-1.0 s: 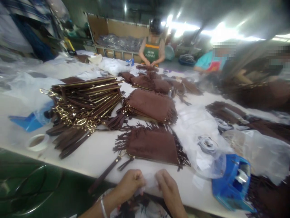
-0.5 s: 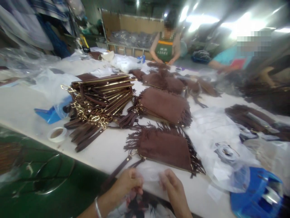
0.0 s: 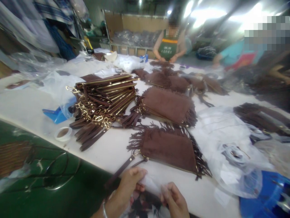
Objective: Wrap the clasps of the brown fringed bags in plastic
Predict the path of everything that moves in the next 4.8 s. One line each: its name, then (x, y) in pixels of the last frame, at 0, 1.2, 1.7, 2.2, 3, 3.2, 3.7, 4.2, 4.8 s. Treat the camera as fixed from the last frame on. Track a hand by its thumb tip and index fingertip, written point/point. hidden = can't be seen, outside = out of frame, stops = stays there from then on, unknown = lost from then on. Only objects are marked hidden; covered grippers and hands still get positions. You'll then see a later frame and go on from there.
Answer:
brown fringed bag: (169, 150) (169, 150) (169, 150) (169, 150) (169, 150) (169, 150) (166, 149) (164, 154) (165, 154)
small clear plastic sleeve: (153, 185) (149, 185) (147, 186) (145, 185) (134, 190) (128, 192) (132, 180) (129, 179) (126, 186)
left hand: (146, 171)/(145, 175) (141, 173)/(138, 181) (142, 174)/(140, 179) (138, 176)/(134, 183) (129, 185)/(130, 187) (125, 189)/(124, 191) (132, 177)/(132, 179) (125, 187)/(125, 190) (127, 189)/(124, 190)

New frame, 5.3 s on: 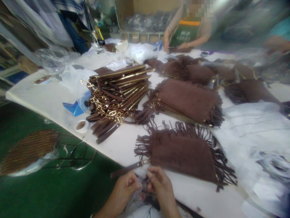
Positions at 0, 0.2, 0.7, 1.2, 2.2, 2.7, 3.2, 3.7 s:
brown fringed bag: (183, 156) (183, 154) (183, 156) (182, 155) (175, 162) (175, 163) (175, 164) (174, 166)
small clear plastic sleeve: (141, 179) (142, 180) (147, 181) (151, 177) (144, 184) (145, 186) (145, 185) (144, 190)
left hand: (142, 183)/(137, 186) (143, 179)/(139, 184) (150, 173)/(146, 177) (153, 168)/(151, 173) (143, 173)/(142, 179) (146, 176)/(145, 179) (146, 175)/(145, 178) (148, 174)/(145, 178)
right hand: (149, 172)/(149, 172) (149, 172)/(149, 171) (163, 174)/(159, 167) (164, 175)/(160, 168) (153, 184)/(148, 178) (151, 180)/(148, 181) (153, 177)/(150, 177) (155, 181)/(152, 180)

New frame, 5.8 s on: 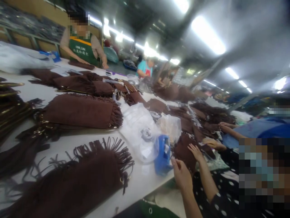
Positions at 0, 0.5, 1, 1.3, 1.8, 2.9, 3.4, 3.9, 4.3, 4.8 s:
piece of clear tape: (173, 157) (172, 168) (116, 196) outside hidden hidden hidden hidden hidden hidden
right hand: (173, 159)/(173, 163) (172, 169)/(170, 173) (117, 200)/(116, 203) outside outside outside outside outside outside outside

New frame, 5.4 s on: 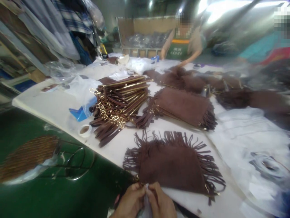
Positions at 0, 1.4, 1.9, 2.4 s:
brown fringed bag: (171, 168) (166, 162) (174, 164) (176, 165)
small clear plastic sleeve: (146, 200) hidden hidden (158, 200)

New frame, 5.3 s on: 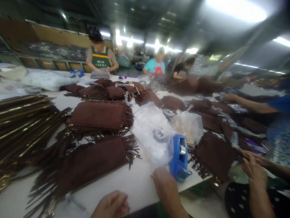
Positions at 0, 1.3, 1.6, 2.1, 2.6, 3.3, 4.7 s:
brown fringed bag: (91, 165) (91, 165) (91, 165) (91, 165) (91, 165) (84, 169) (92, 168)
left hand: (129, 191)/(131, 200) outside outside outside outside outside outside
right hand: (155, 176)/(155, 179) (88, 213)/outside outside outside outside outside outside

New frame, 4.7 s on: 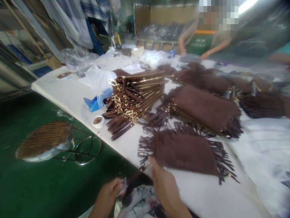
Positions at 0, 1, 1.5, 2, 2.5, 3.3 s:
long clear plastic sleeve: (123, 187) (142, 185) (142, 183) (146, 183) (145, 183) (149, 180)
left hand: (124, 183)/(126, 188) (142, 176)/(145, 176) (144, 180)/(140, 191) (150, 174)/(150, 187) (149, 184)/(150, 190) (154, 175)/(152, 182)
right hand: (158, 171)/(151, 160) (156, 179)/(149, 175) (155, 179)/(152, 180) (159, 177)/(154, 173) (156, 176)/(154, 176) (159, 178)/(156, 176)

